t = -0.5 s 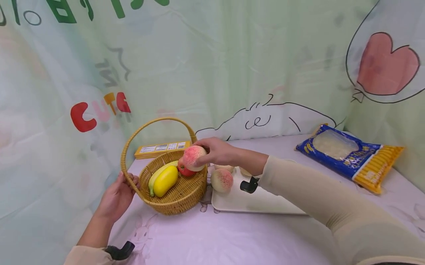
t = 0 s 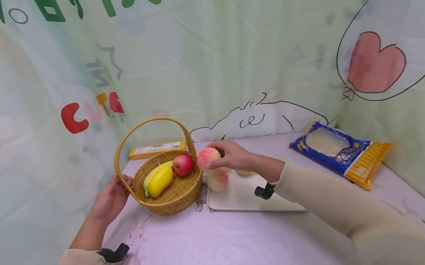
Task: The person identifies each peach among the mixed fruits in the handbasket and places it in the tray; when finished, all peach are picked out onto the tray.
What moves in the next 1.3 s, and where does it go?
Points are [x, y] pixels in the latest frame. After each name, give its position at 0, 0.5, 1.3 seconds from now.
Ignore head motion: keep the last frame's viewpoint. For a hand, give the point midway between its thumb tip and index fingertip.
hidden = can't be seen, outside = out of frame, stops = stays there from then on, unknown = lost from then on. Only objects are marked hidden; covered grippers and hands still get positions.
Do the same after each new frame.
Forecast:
pink and cream peach: [209, 159] [224, 162] [239, 177]
right hand: [216, 160] [232, 162] [246, 177]

